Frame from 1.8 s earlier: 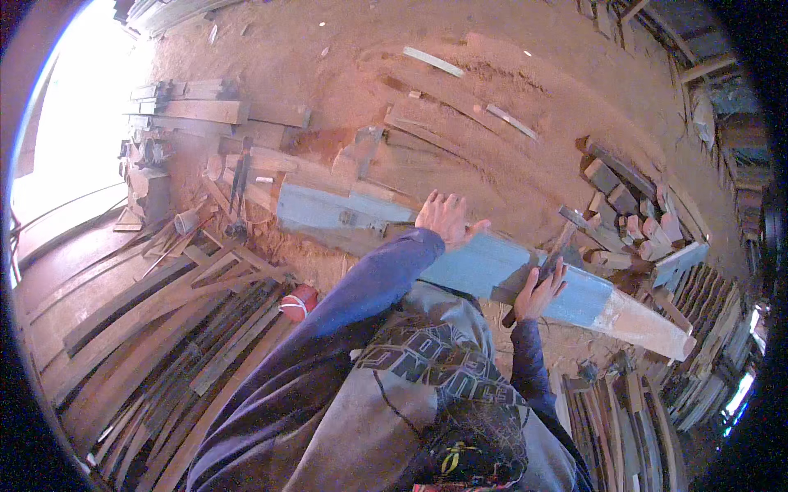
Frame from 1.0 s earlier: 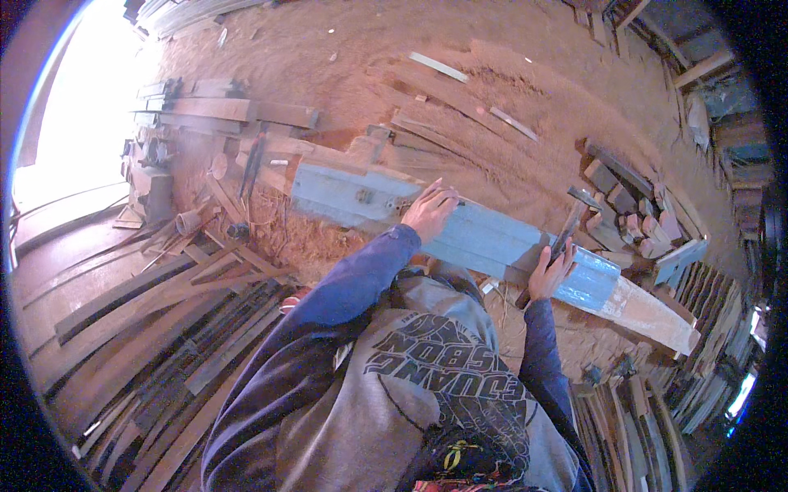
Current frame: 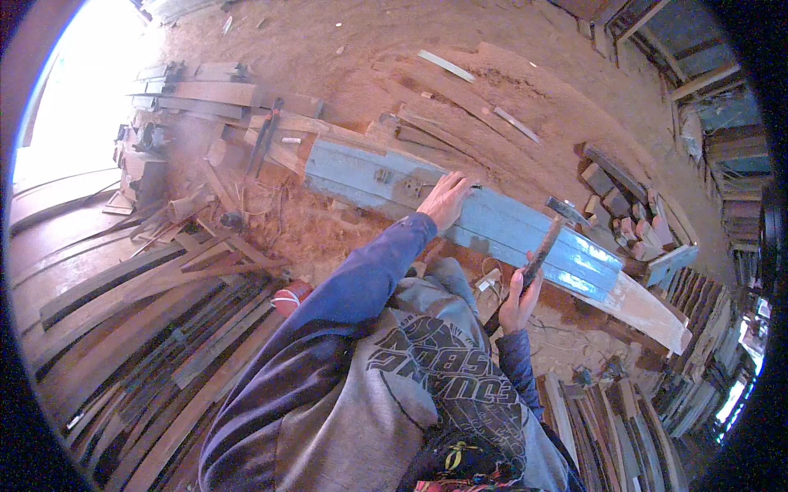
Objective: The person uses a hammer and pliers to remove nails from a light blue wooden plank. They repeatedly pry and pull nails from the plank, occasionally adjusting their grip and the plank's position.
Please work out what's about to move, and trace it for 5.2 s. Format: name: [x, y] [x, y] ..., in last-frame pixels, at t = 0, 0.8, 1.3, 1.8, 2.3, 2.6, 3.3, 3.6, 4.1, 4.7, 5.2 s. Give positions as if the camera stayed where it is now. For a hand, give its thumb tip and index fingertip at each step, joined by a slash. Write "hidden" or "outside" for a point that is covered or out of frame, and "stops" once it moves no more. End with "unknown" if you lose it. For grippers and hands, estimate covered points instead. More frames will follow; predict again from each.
hammer with dark handle: [545, 247] [498, 220] [572, 232] [514, 227] [580, 226] [571, 233] [565, 244] [565, 243] [546, 237] [526, 239] [531, 244]
light blue wooden plank: [485, 223] [490, 224] [490, 224] [490, 224] [493, 229] [493, 236] [495, 240] [496, 243] [481, 229] [458, 216] [458, 216]
thin dark metal punch: [472, 187] [455, 178] [456, 180] [455, 179] [489, 171] hidden hidden hidden [474, 199] [292, 143] [312, 144]
left hand: [465, 197]/[475, 185] [452, 181]/[451, 179] [451, 182]/[453, 177] [454, 185]/[453, 179] [503, 174]/[498, 166] [510, 182]/[492, 171] [508, 203]/[484, 183] [508, 206]/[484, 186] [466, 202]/[469, 194] [301, 138]/[295, 140] [315, 144]/[309, 142]
right hand: [521, 273]/[523, 267] [487, 257]/[504, 243] [534, 265]/[534, 261] [496, 256]/[506, 253] [555, 235]/[578, 230] [545, 239]/[574, 231] [542, 246]/[573, 241] [541, 245]/[571, 240] [535, 261]/[543, 257] [535, 269]/[542, 249] [532, 268]/[547, 257]

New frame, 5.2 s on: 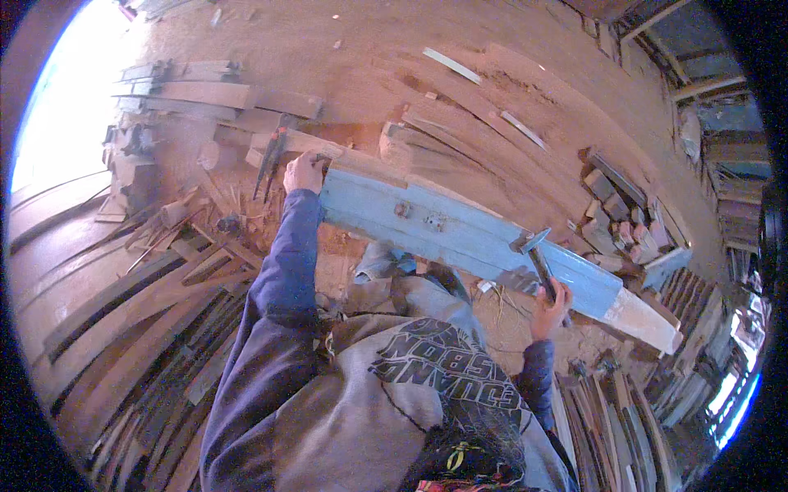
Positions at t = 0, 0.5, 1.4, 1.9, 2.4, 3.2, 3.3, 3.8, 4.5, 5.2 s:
long black pliers with orange bands: [272, 157] [277, 147] [337, 219] [455, 287] [452, 256] [469, 241] [474, 238] [482, 245] [480, 237] [477, 230]
thin dark metal punch: [323, 165] [317, 180] stops
left hand: [323, 161]/[317, 158] [302, 158]/[290, 150] [340, 199]/[342, 192] [448, 263]/[452, 268] [441, 248]/[463, 273] [451, 241]/[474, 260] [455, 235]/[477, 250] [463, 241]/[474, 245] [467, 243]/[474, 249] [401, 181]/[388, 173]
right hand: [540, 289]/[554, 278] [482, 289]/[488, 283] [443, 293]/[448, 271] [461, 327]/[459, 317] [484, 287]/[463, 277] [512, 249]/[503, 242] [513, 248]/[503, 242] [506, 239]/[478, 248] [485, 232]/[480, 244] [483, 243]/[480, 249]

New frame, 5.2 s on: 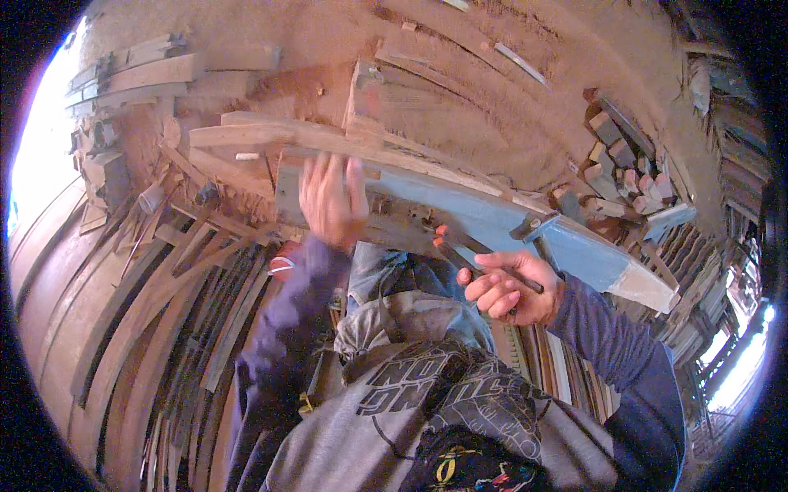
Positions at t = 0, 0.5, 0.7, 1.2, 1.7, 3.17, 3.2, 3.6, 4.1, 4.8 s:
long black pliers with orange bands: [470, 258] [439, 269] [431, 273] [416, 269] [404, 266] [438, 280] [438, 280] [446, 271] [432, 268] [421, 268]
left hand: [369, 174]/[352, 160] [373, 128]/[350, 110] [376, 130]/[356, 110] [380, 130]/[361, 110] [377, 130]/[360, 112] [373, 144]/[358, 132] [373, 144]/[358, 132] [374, 142]/[355, 133] [378, 144]/[358, 115] [387, 148]/[366, 117]
right hand: [478, 257]/[474, 270] [429, 311]/[426, 307] [420, 310]/[416, 306] [387, 299]/[391, 294] [377, 289]/[377, 276] [449, 315]/[429, 290] [449, 311]/[429, 290] [453, 270]/[427, 290] [411, 298]/[422, 304] [390, 296]/[396, 303]

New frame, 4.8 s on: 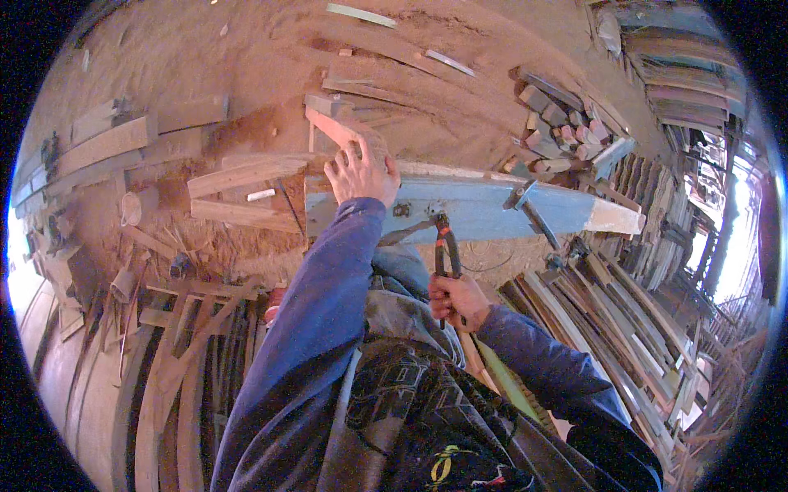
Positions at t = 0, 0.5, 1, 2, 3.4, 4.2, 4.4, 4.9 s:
long black pliers with orange bands: [447, 252] [436, 256] [431, 257] [409, 247] [474, 239] stops
right hand: [428, 286]/[436, 289] [408, 286]/[414, 287] [407, 278]/[410, 280] [383, 262]/[397, 252] [487, 267]/[473, 241] [488, 244]/[486, 235] [494, 237]/[485, 232] [481, 250]/[483, 243]

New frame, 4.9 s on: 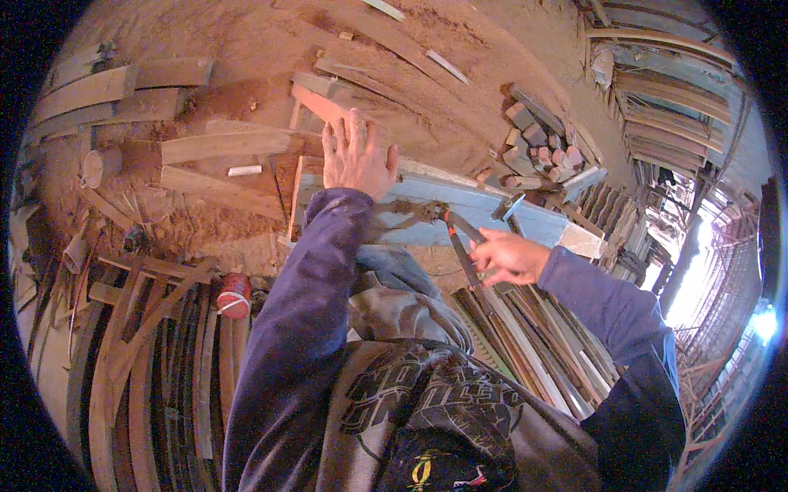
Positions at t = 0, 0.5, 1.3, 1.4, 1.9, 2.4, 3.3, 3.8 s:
long black pliers with orange bands: [465, 241] [471, 253] [448, 255] [444, 254] [423, 248] [471, 233] [490, 207] [486, 216]
light blue wooden plank: [454, 210] [458, 211] [461, 213] [460, 214] [458, 215] [466, 223] [458, 222] [460, 202]
left hand: [391, 149]/[369, 122] [391, 148]/[368, 122] [382, 151]/[359, 120] [382, 152]/[359, 120] [376, 151]/[357, 120] [386, 144]/[377, 120] [411, 209]/[414, 197] [434, 191]/[433, 184]
right hand: [472, 258]/[474, 252] [476, 271]/[475, 276] [441, 290]/[450, 288] [438, 289]/[445, 285] [420, 272]/[428, 264] [489, 262]/[484, 233] [521, 228]/[505, 208] [513, 238]/[498, 220]

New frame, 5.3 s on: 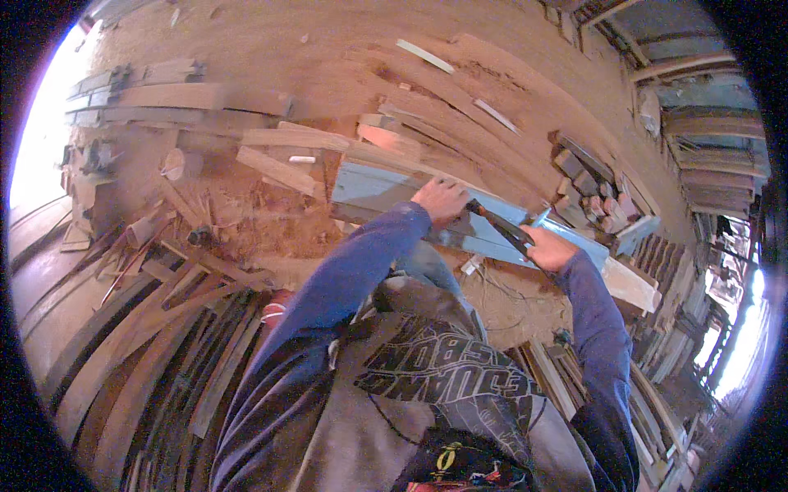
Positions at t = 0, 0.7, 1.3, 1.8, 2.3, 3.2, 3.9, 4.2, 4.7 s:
long black pliers with orange bands: [502, 228] [501, 205] [507, 209] [505, 214] [511, 238] [511, 206] [516, 214] [512, 228] [508, 232]
left hand: [461, 205]/[462, 198] [375, 171]/[356, 150] [385, 169]/[363, 147] [384, 171]/[361, 149] [375, 176]/[352, 152] [389, 168]/[365, 145] [388, 169]/[365, 146] [386, 173]/[362, 149] [375, 178]/[351, 153]
right hand: [527, 253]/[515, 236] [527, 224]/[514, 204] [530, 229]/[524, 205] [527, 232]/[521, 210] [518, 256]/[524, 241] [536, 219]/[521, 198] [545, 226]/[536, 199] [524, 256]/[527, 248] [520, 239]/[509, 242]

